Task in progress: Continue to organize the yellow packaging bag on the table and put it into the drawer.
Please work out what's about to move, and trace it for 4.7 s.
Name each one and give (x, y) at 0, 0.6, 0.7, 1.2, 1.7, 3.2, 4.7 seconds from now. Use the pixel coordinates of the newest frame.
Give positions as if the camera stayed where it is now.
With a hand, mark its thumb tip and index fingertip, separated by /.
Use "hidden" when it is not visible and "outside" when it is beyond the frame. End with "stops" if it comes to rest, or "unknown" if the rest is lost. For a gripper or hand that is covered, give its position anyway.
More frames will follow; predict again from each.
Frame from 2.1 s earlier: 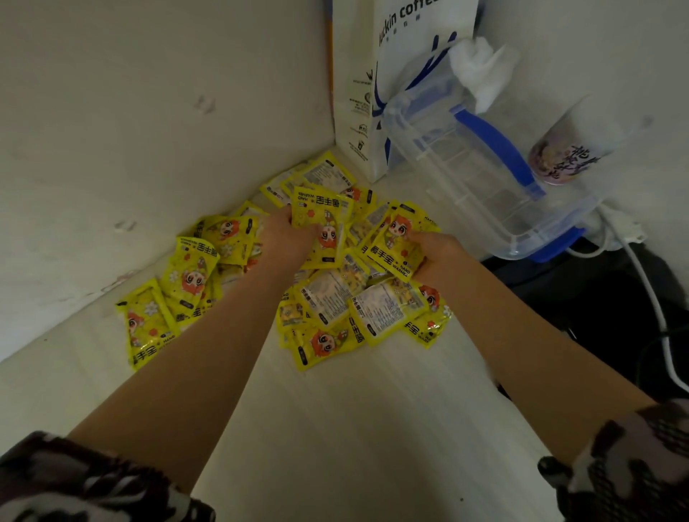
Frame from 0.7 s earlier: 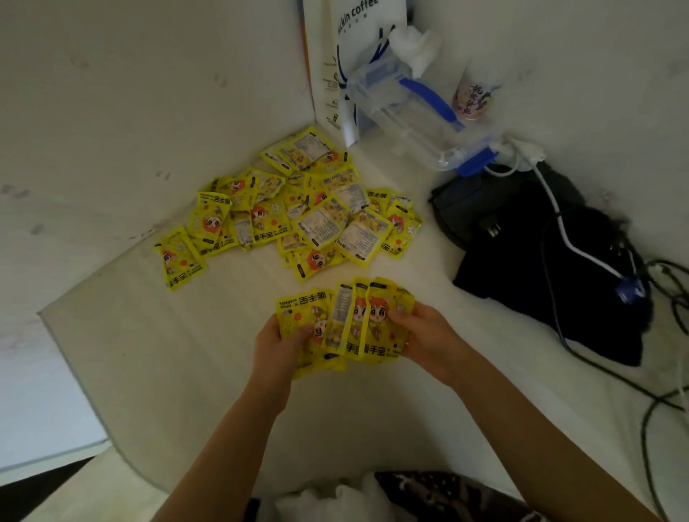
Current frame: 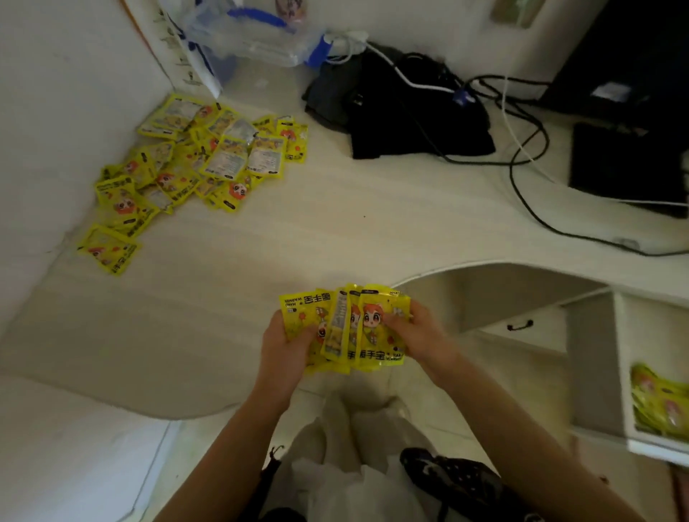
bunch of yellow packets: (309, 326) (476, 452) (512, 491) outside outside (684, 362) (677, 367)
bunch of yellow packets: (374, 326) (538, 490) outside outside outside outside outside
left hand: (312, 324)/(310, 311) (482, 452)/(477, 437) (520, 494)/(515, 477) outside outside (681, 363)/(673, 355) outside/(671, 478)
right hand: (383, 317)/(376, 308) (556, 492)/(550, 480) outside outside outside outside outside/(687, 434)

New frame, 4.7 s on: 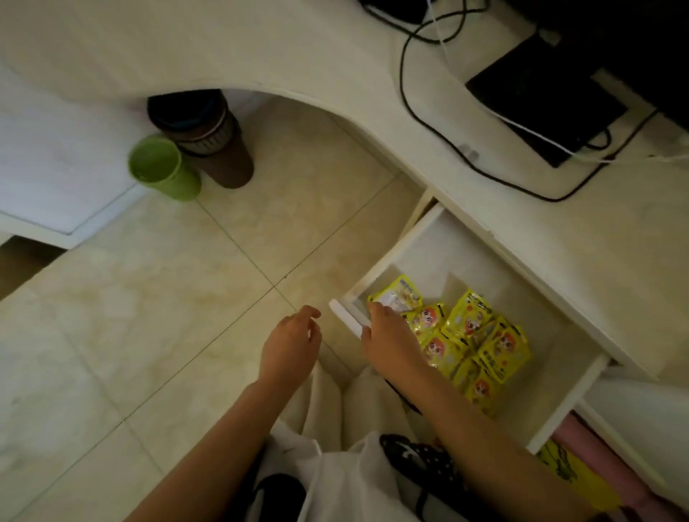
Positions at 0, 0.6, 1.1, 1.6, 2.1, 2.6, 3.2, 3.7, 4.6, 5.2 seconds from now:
left hand: (315, 323)/(318, 310) (152, 236)/(161, 227) (103, 142)/(111, 138) (86, 54)/(93, 58) outside outside outside outside outside outside
right hand: (364, 323)/(370, 304) (226, 226)/(235, 216) (167, 127)/(178, 122) (139, 29)/(146, 29) outside outside outside outside outside outside

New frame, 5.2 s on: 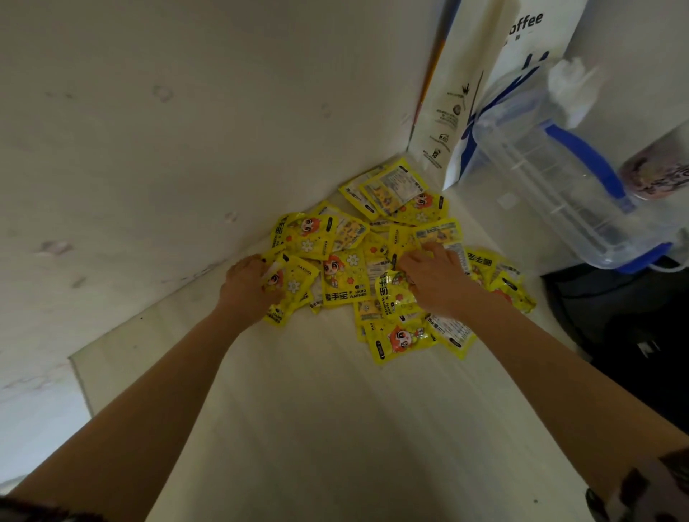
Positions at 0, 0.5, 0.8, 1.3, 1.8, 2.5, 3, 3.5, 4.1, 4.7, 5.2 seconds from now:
small bunch of yellow packets: (289, 283) (277, 296) (267, 294) (318, 250) (347, 292) (346, 410) outside outside outside outside outside
bunch of yellow packets: (401, 286) (406, 289) (411, 279) (463, 247) (453, 257) (461, 400) outside outside outside hidden hidden
left hand: (282, 299)/(268, 278) (271, 304)/(255, 289) (261, 301)/(253, 286) (322, 251)/(308, 246) (351, 299)/(332, 281) (346, 419)/(327, 392) outside outside outside outside outside
right hand: (417, 282)/(398, 260) (413, 285)/(407, 269) (422, 277)/(424, 269) (465, 245)/(465, 251) (460, 249)/(468, 254) (473, 393)/(475, 381) outside outside outside unknown

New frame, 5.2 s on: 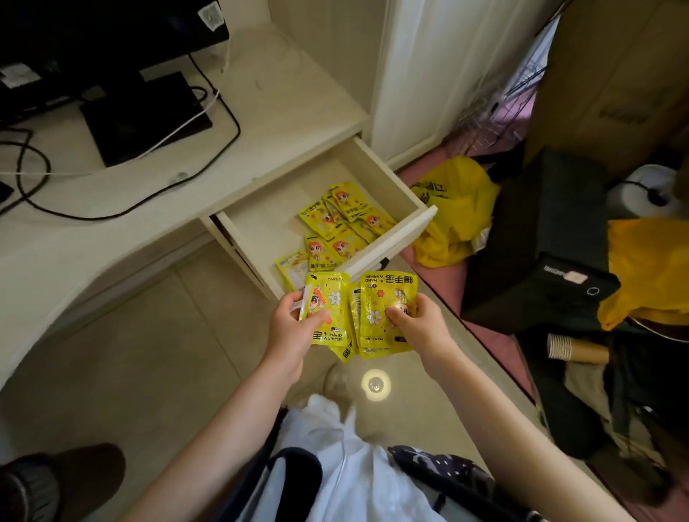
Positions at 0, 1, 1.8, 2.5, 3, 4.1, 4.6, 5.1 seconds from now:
small bunch of yellow packets: (327, 310) (312, 229) (276, 236) (274, 235) (274, 235) (274, 235) hidden hidden
bunch of yellow packets: (385, 312) (351, 209) (309, 216) (307, 215) (307, 215) (307, 215) hidden hidden
left hand: (330, 314)/(315, 295) (309, 223)/(304, 229) (272, 231)/(266, 234) (294, 250)/(281, 243) (291, 275)/(274, 269) outside outside outside
right hand: (389, 307)/(393, 299) (349, 199)/(352, 200) (313, 206)/(311, 201) (343, 203)/(333, 201) (310, 238)/(302, 238) (54, 460)/(49, 458) outside outside

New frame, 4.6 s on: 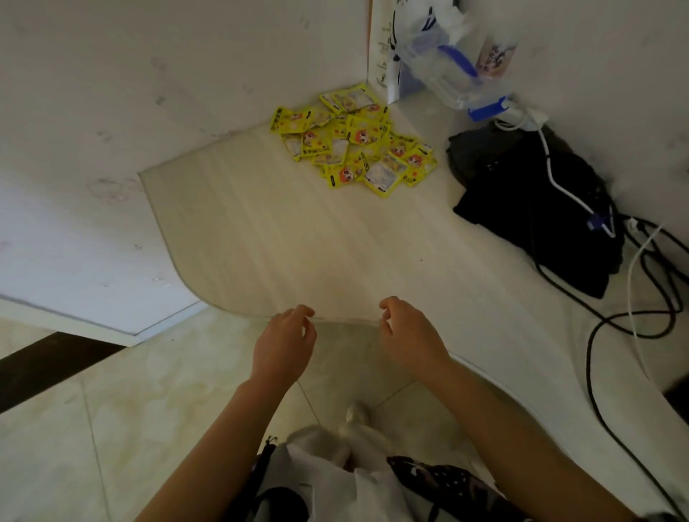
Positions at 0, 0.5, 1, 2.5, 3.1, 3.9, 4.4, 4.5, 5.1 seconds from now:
small bunch of yellow packets: (292, 119) (292, 119) (292, 119) (277, 167) (288, 155) (298, 182) (306, 184) (303, 180) (291, 145)
bunch of yellow packets: (384, 174) (384, 174) (384, 174) (372, 190) (342, 141) (334, 142) (355, 146) (357, 152) (345, 167)
left hand: (309, 318)/(313, 310) (297, 231)/(302, 229) (286, 169)/(291, 169) (282, 157)/(273, 156) (290, 152)/(287, 147) (297, 182)/(289, 172) (311, 186)/(300, 175) (309, 183)/(299, 172) (296, 145)/(290, 128)
right hand: (383, 312)/(381, 299) (375, 223)/(376, 218) (372, 175)/(375, 171) (379, 196)/(382, 188) (348, 135)/(347, 140) (328, 146)/(341, 147) (350, 148)/(357, 150) (355, 152)/(365, 152) (350, 170)/(348, 162)

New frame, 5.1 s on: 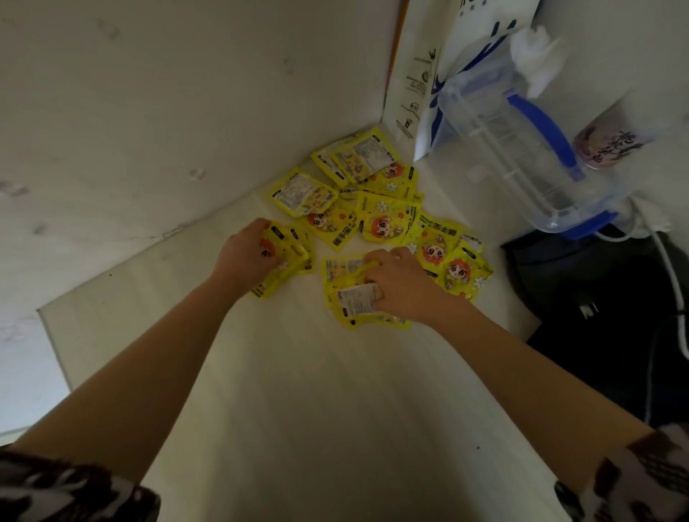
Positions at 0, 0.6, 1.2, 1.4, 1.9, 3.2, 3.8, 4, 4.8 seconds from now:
small bunch of yellow packets: (277, 256) (282, 291) (309, 384) (317, 429) outside outside outside outside outside
bunch of yellow packets: (363, 299) (365, 304) (408, 367) (408, 424) outside outside outside outside outside
left hand: (285, 259)/(273, 224) (295, 280)/(275, 268) (327, 371)/(306, 358) (336, 418)/(318, 402) outside/(296, 521) outside outside outside outside
right hand: (370, 303)/(364, 282) (377, 307)/(376, 293) (407, 375)/(423, 370) (406, 434)/(418, 421) outside outside outside outside outside

